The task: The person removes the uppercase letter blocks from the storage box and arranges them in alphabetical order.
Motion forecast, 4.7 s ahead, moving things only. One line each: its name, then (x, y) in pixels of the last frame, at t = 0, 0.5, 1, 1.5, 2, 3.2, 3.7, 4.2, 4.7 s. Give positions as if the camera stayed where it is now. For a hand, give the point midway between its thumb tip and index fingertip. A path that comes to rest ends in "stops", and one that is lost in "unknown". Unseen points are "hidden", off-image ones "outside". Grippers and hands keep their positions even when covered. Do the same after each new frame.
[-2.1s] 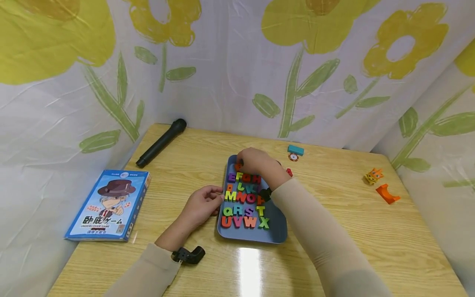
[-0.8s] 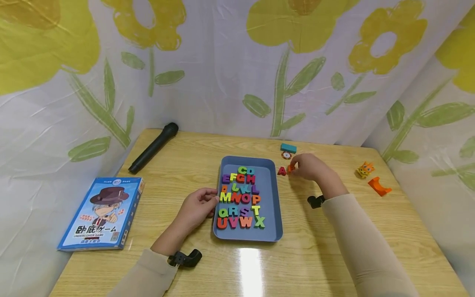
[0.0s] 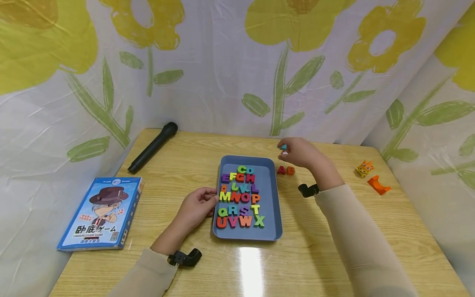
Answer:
green letter C block: (241, 169) (241, 169) (241, 169) (241, 168) (257, 155) (299, 171) stops
right hand: (271, 154) (238, 163) (237, 171) (237, 171) (252, 156) (293, 169) (267, 155) (244, 167) (244, 169)

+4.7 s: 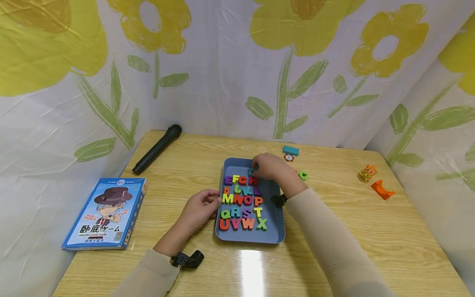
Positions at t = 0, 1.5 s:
teal letter D block: (252, 171) (311, 169)
right hand: (247, 172) (303, 169)

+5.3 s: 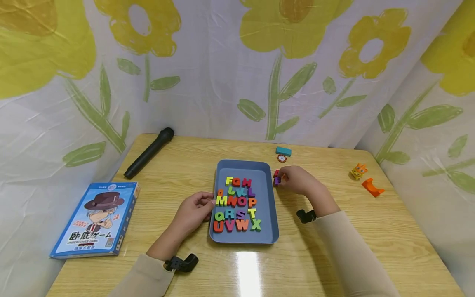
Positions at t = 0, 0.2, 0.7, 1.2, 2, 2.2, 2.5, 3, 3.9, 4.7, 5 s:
yellow letter F block: (229, 181) (229, 181) (229, 181) (229, 181) (229, 180) (228, 175) (250, 160) (287, 173) (286, 182) stops
right hand: (275, 181) (274, 182) (269, 174) (230, 170) (220, 181) (221, 176) (242, 163) (278, 175) (278, 183) (232, 174) (228, 180)

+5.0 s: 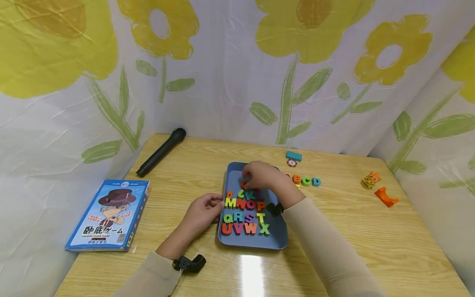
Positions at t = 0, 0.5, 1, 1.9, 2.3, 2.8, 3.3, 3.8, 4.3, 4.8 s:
red-orange letter G block: (245, 184) (246, 183) (257, 172) (307, 188) (307, 191) stops
right hand: (238, 182) (238, 185) (250, 175) (299, 190) (299, 191) (292, 182) (255, 173) (249, 183) stops

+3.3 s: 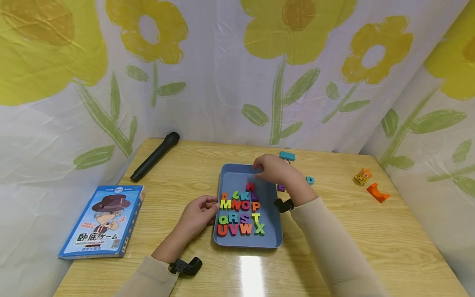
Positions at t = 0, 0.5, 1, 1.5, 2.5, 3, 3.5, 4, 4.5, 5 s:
crimson letter H block: (250, 186) (250, 187) (250, 184) (250, 183) (314, 184) (312, 188) stops
right hand: (248, 174) (244, 184) (246, 185) (246, 184) (305, 186) (305, 190) (305, 184) (241, 179) (219, 194) (220, 190)

